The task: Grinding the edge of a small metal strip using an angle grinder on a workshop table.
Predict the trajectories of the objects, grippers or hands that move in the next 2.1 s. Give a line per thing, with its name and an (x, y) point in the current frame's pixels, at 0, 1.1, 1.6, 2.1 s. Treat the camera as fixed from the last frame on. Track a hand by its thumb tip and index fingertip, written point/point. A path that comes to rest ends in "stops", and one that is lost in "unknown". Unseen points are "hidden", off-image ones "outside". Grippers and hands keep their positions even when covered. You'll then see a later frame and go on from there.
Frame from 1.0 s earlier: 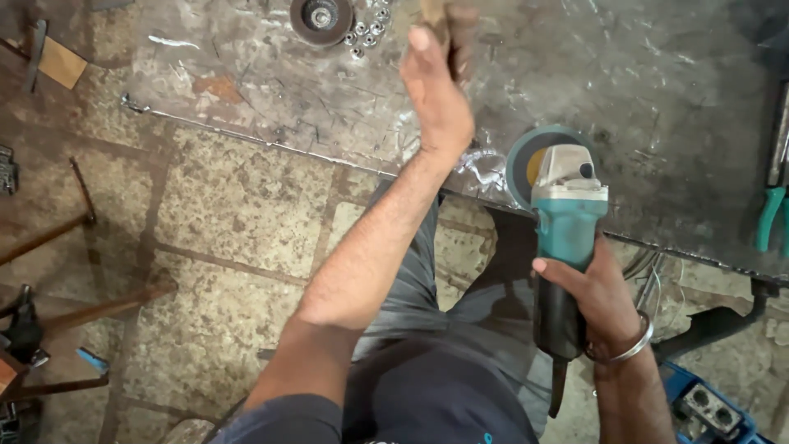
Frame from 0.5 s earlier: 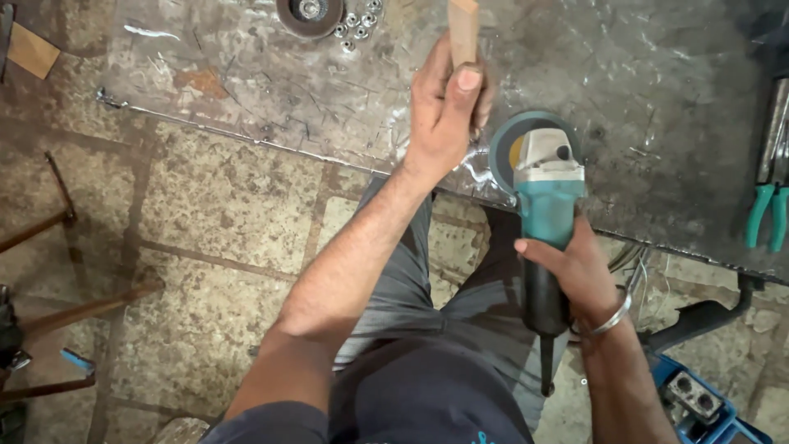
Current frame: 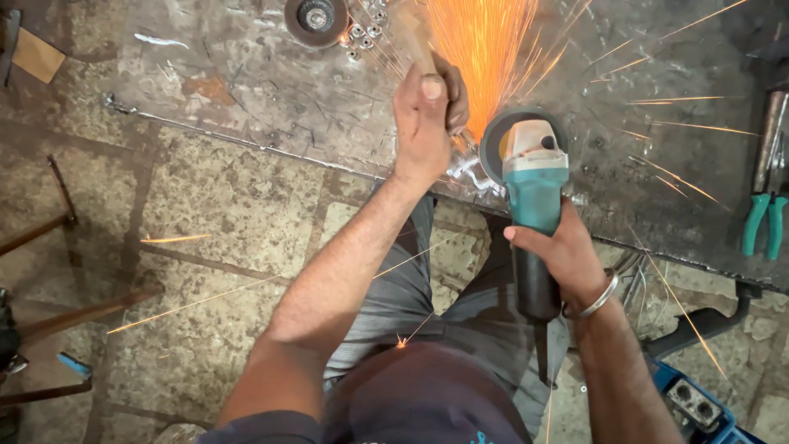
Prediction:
teal angle grinder: (535, 205) (523, 233) (545, 214) (536, 197)
small rusty metal strip: (428, 69) (455, 69) (463, 62) (443, 50)
left hand: (428, 84)/(449, 87) (458, 78)/(472, 83) (472, 77)/(480, 84) (449, 58)/(465, 66)
right hand: (511, 233)/(526, 204) (504, 265)/(525, 227) (517, 241)/(542, 210) (511, 226)/(538, 190)

